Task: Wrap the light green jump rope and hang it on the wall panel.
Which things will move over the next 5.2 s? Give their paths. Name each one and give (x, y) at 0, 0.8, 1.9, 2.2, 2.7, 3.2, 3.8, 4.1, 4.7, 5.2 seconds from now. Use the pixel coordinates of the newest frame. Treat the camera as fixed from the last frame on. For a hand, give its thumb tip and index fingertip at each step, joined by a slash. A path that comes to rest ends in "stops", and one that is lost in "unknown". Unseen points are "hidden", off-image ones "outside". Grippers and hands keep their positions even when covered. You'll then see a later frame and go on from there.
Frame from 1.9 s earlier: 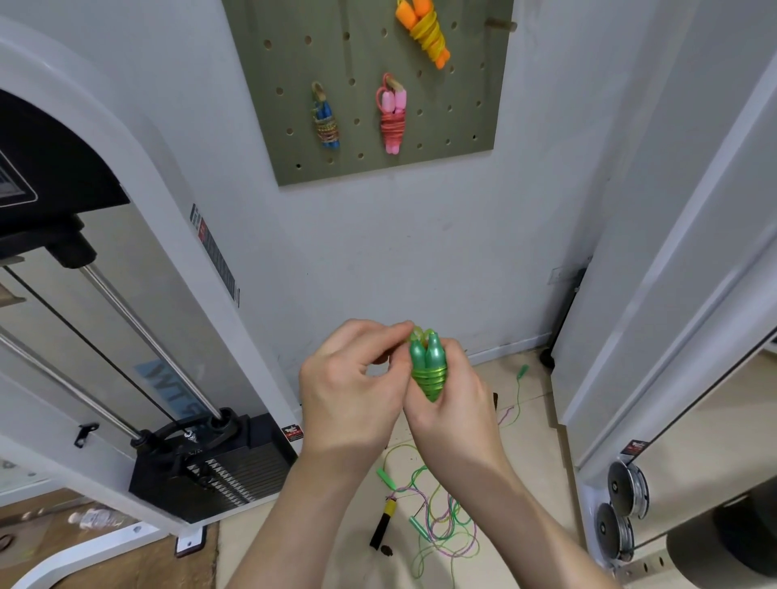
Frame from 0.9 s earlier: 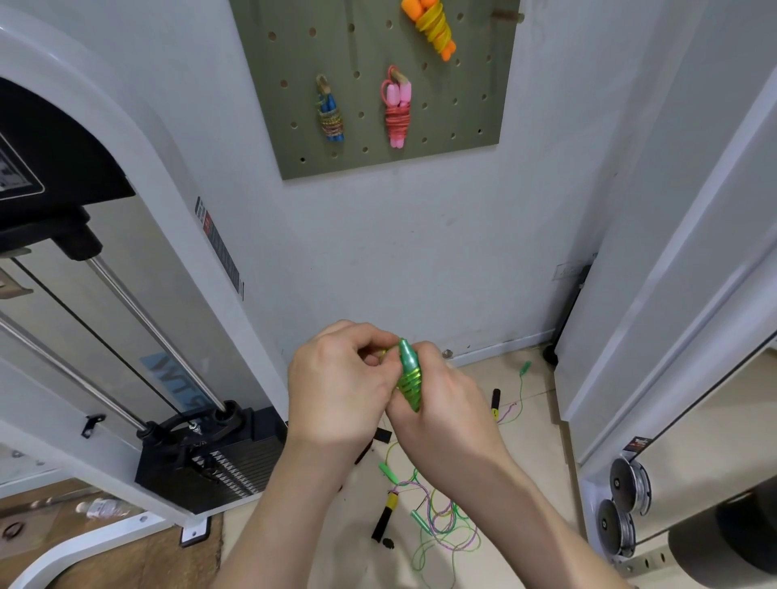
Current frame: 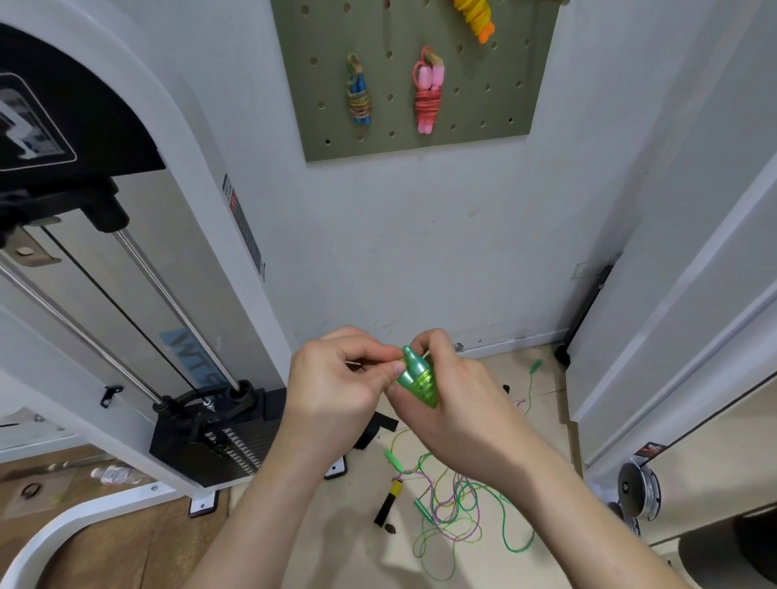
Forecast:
light green jump rope: (420, 379) (420, 376) (445, 416) (435, 401) (437, 410) (445, 416) (442, 412) (465, 447) (477, 428) (509, 474)
left hand: (400, 363)/(407, 354) (394, 368)/(393, 364) (408, 387)/(413, 375) (411, 385)/(417, 367) (416, 390)/(408, 376) (423, 376)/(415, 334) (418, 414)/(434, 391) (447, 397)/(447, 385) (455, 408)/(468, 384) (480, 420)/(484, 404)
right hand: (385, 379)/(411, 359) (375, 385)/(400, 374) (416, 393)/(426, 379) (424, 386)/(438, 381) (418, 363)/(435, 371) (429, 372)/(431, 381) (436, 412)/(455, 396) (432, 402)/(454, 402) (459, 383)/(488, 378) (495, 417)/(485, 367)

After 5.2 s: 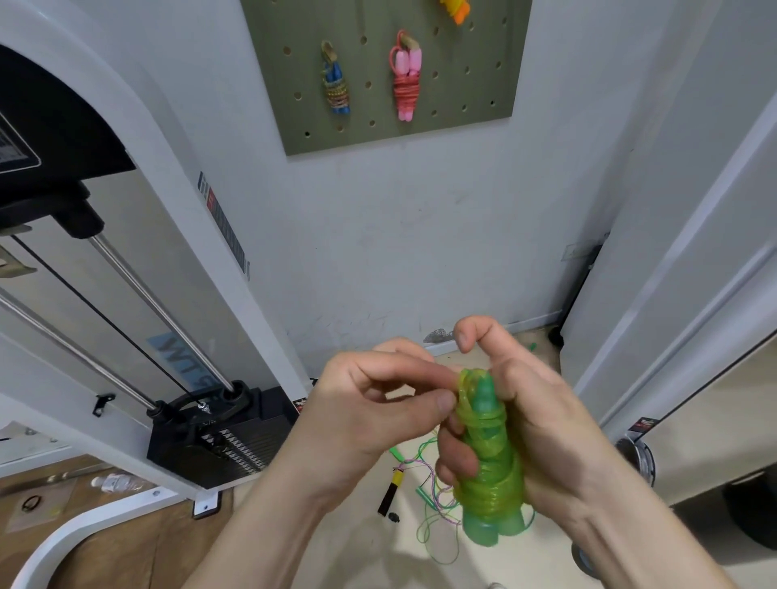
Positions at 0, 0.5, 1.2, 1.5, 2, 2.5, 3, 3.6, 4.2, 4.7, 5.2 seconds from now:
light green jump rope: (488, 459) (482, 444) (458, 432) (501, 422) (477, 419) (491, 419) (486, 419) (482, 406) (482, 421) (478, 420) (467, 419)
left hand: (458, 407)/(462, 390) (454, 385)/(454, 374) (407, 355)/(427, 359) (415, 358)/(431, 348) (435, 378)/(438, 343) (401, 336)/(401, 340) (419, 371)/(441, 352) (447, 354)/(451, 329) (437, 368)/(455, 344) (451, 388)/(446, 353) (429, 401)/(439, 390)
right hand: (472, 403)/(462, 353) (449, 390)/(452, 354) (438, 384)/(406, 357) (474, 369)/(443, 351) (459, 381)/(425, 362) (483, 381)/(448, 369) (458, 380)/(448, 364) (464, 370)/(451, 352) (465, 375)/(458, 358) (460, 381)/(456, 364) (434, 373)/(438, 381)

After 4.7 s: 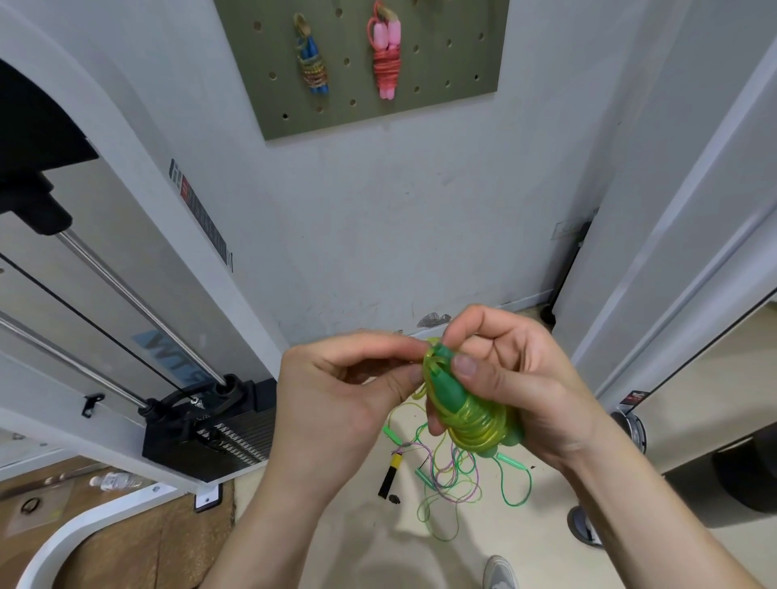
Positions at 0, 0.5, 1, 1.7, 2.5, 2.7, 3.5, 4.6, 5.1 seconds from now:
light green jump rope: (467, 406) (457, 405) (471, 398) (476, 332) (397, 153) (379, 95) outside outside outside
left hand: (439, 374)/(433, 338) (419, 388)/(428, 376) (396, 361)/(390, 382) (469, 227)/(468, 194) (343, 80)/(346, 60) (324, 14)/outside outside outside (393, 274)/(407, 273)
right hand: (446, 367)/(443, 349) (423, 358)/(427, 367) (447, 379)/(432, 346) (470, 282)/(449, 282) (362, 86)/(364, 106) (348, 34)/(347, 53) outside (406, 3)/outside (461, 263)/(450, 256)

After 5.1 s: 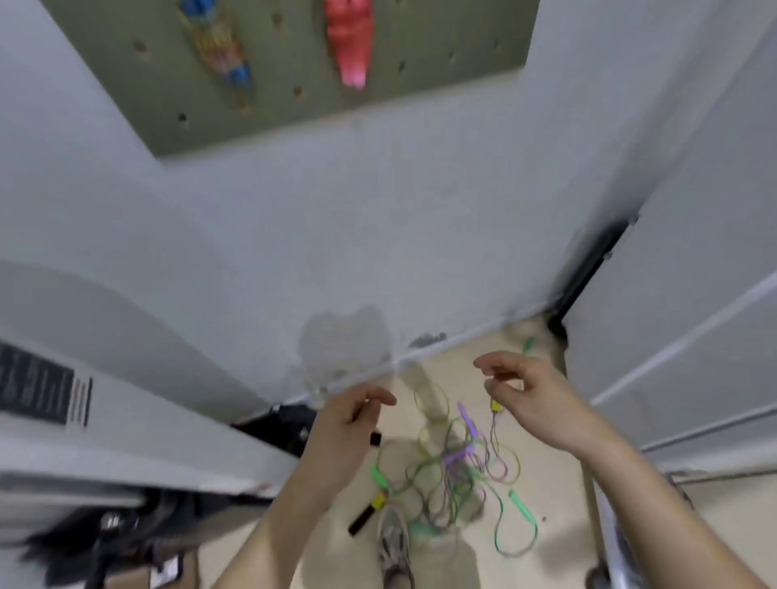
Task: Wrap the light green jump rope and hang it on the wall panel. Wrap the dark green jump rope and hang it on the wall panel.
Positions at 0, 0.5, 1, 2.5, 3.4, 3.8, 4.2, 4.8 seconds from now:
dark green jump rope: (444, 504) (444, 504) (444, 504) outside outside outside outside outside
left hand: (373, 401)/(395, 406) outside (434, 549)/(432, 521) outside unknown
right hand: (485, 386)/(468, 373) (467, 586)/(459, 546) outside/(457, 580) unknown

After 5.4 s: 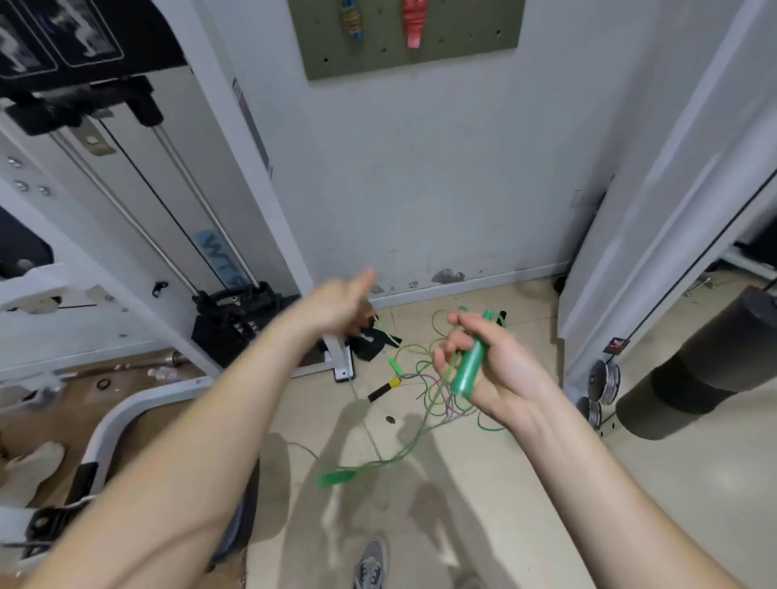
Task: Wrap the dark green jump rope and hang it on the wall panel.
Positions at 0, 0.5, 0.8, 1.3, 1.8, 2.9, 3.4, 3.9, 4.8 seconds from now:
dark green jump rope: (461, 376) (465, 400) (456, 359) (460, 349) (478, 336) (517, 344) (546, 339) (542, 357) (517, 340)
left hand: (375, 266)/(375, 311) (383, 255)/(401, 265) (407, 200)/(426, 203) (405, 181)/(441, 186) (482, 313)/(496, 312) (543, 393)/(491, 369) (542, 285)/(545, 277) (514, 292)/(523, 297) (516, 336)/(527, 334)
right hand: (450, 314)/(450, 319) (458, 381)/(420, 357) (459, 375)/(428, 346) (443, 317)/(436, 321) (474, 267)/(461, 302) (509, 330)/(504, 362) (536, 312)/(515, 359) (557, 327)/(479, 354) (496, 348)/(509, 357)

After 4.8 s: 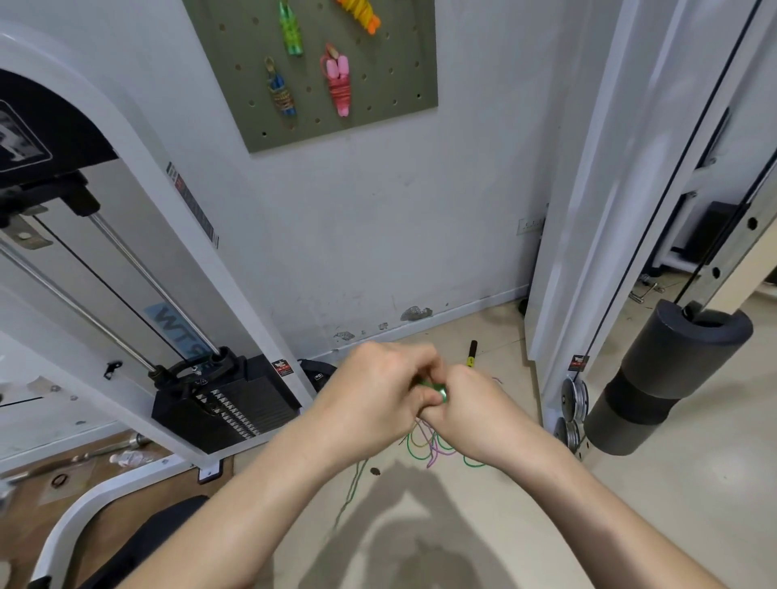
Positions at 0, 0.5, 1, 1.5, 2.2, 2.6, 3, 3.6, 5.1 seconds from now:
dark green jump rope: (435, 391) (410, 408) (446, 339) (423, 380) (403, 394) (411, 330) (443, 300) (420, 358) (385, 378)
left hand: (429, 390)/(437, 387) (428, 385)/(414, 379) (419, 386)/(423, 360) (387, 404)/(387, 417) (416, 389)/(402, 376) (402, 325)/(417, 340) (412, 379)/(405, 372) (398, 325)/(380, 334) (394, 331)/(383, 335)
right hand: (420, 400)/(433, 408) (410, 430)/(434, 425) (433, 364)/(453, 380) (416, 398)/(440, 394) (407, 399)/(411, 376) (408, 325)/(435, 320) (444, 288)/(465, 295) (414, 350)/(427, 343) (391, 344)/(405, 357)

